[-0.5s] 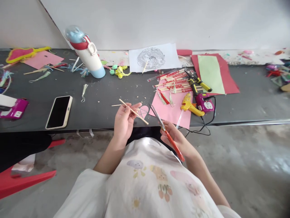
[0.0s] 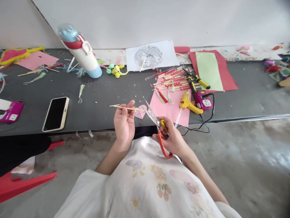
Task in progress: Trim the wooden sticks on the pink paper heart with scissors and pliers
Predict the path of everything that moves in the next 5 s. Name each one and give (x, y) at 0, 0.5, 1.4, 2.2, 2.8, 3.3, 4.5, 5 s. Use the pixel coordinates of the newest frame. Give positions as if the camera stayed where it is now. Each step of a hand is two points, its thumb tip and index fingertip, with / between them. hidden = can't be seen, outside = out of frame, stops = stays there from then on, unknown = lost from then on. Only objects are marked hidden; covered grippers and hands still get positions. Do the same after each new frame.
scissors with red and yellow handles: (159, 125) (158, 125) (162, 130) (161, 130) (162, 129) (161, 129) (156, 126) (154, 136)
long wooden stick: (126, 108) (129, 110) (141, 123) (142, 126) (142, 125) (141, 125) (137, 117) (136, 129)
left hand: (126, 107)/(126, 107) (127, 109)/(127, 109) (146, 122)/(150, 129) (149, 124)/(147, 138) (148, 123)/(147, 137) (148, 123)/(146, 136) (168, 156)/(165, 135) (168, 167)/(166, 148)
right hand: (154, 135)/(158, 119) (152, 135)/(156, 119) (161, 143)/(159, 125) (159, 146)/(159, 123) (159, 146)/(158, 123) (159, 146)/(157, 123) (153, 132)/(155, 120) (149, 143)/(153, 132)

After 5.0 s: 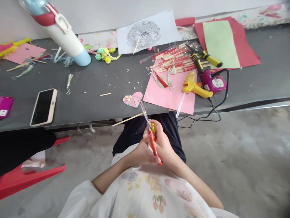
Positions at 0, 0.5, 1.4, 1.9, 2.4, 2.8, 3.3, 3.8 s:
scissors with red and yellow handles: (149, 126) (150, 125) (147, 132) (133, 146) (126, 150) (109, 136) (95, 123) (104, 122)
long wooden stick: (128, 119) (131, 117) (125, 126) (106, 147) (97, 150) (81, 128) (74, 117) (83, 115)
left hand: (163, 163)/(164, 140) (159, 152)/(157, 127) (159, 170)/(157, 133) unknown
right hand: (143, 135)/(148, 122) (145, 138)/(152, 122) (148, 151)/(151, 146) (136, 170)/(142, 161) (128, 171)/(135, 164) (109, 154)/(116, 149) (93, 139)/(100, 136) (104, 139)/(110, 137)

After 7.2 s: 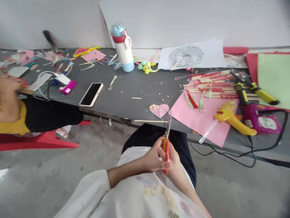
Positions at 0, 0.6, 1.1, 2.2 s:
long wooden stick: (151, 121) (148, 123) (149, 123) (156, 127)
right hand: (158, 148)/(159, 147) (158, 149)/(161, 150) (159, 149)/(162, 149) (171, 153)/(174, 148)

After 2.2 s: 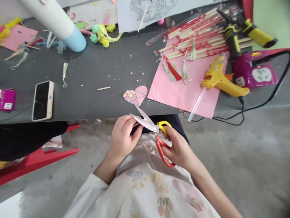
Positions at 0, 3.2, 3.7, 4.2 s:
scissors with red and yellow handles: (156, 130) (152, 125) (157, 128) (159, 130)
long wooden stick: (134, 123) (128, 116) (135, 122) (138, 122)
right hand: (160, 143)/(162, 136) (151, 142)/(157, 139) (157, 142)/(162, 136) (156, 147)/(160, 132)

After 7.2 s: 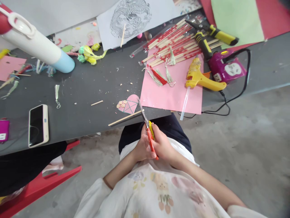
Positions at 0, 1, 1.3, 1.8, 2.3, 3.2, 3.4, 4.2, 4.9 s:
scissors with red and yellow handles: (147, 125) (146, 126) (152, 127) (154, 133) (156, 134) (159, 126) (155, 125) (147, 125) (148, 125)
long wooden stick: (125, 118) (124, 119) (128, 123) (132, 132) (134, 134) (135, 121) (132, 119) (125, 121) (126, 121)
right hand: (144, 135)/(148, 132) (146, 140)/(152, 138) (153, 140)/(153, 131) (158, 144)/(157, 132) (155, 150)/(158, 133) (155, 137)/(159, 133) (153, 137)/(156, 133) (145, 139)/(150, 136) (147, 138)/(151, 135)

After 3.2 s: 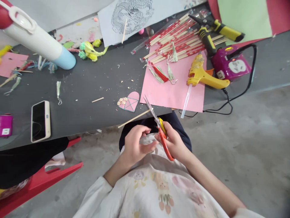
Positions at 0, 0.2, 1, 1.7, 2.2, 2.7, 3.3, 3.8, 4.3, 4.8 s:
scissors with red and yellow handles: (159, 124) (155, 123) (147, 123) (148, 123) (157, 125) (155, 131) stops
long wooden stick: (135, 118) (132, 116) (125, 118) (126, 118) (132, 126) (135, 129) stops
left hand: (156, 142)/(150, 131) (166, 158)/(159, 123) (157, 149)/(153, 121) (157, 149)/(155, 123) (141, 135)/(145, 130) (138, 129)/(143, 127) (139, 130)/(144, 128) (138, 129)/(142, 131) (138, 128)/(141, 132) (139, 129)/(143, 132)
right hand: (155, 135)/(159, 131) (153, 134)/(155, 131) (145, 136)/(150, 133) (146, 136)/(151, 132) (157, 136)/(160, 127) (155, 146)/(159, 130) (156, 148)/(159, 135) (154, 147)/(159, 140) (154, 147)/(156, 135) (155, 146)/(158, 132)

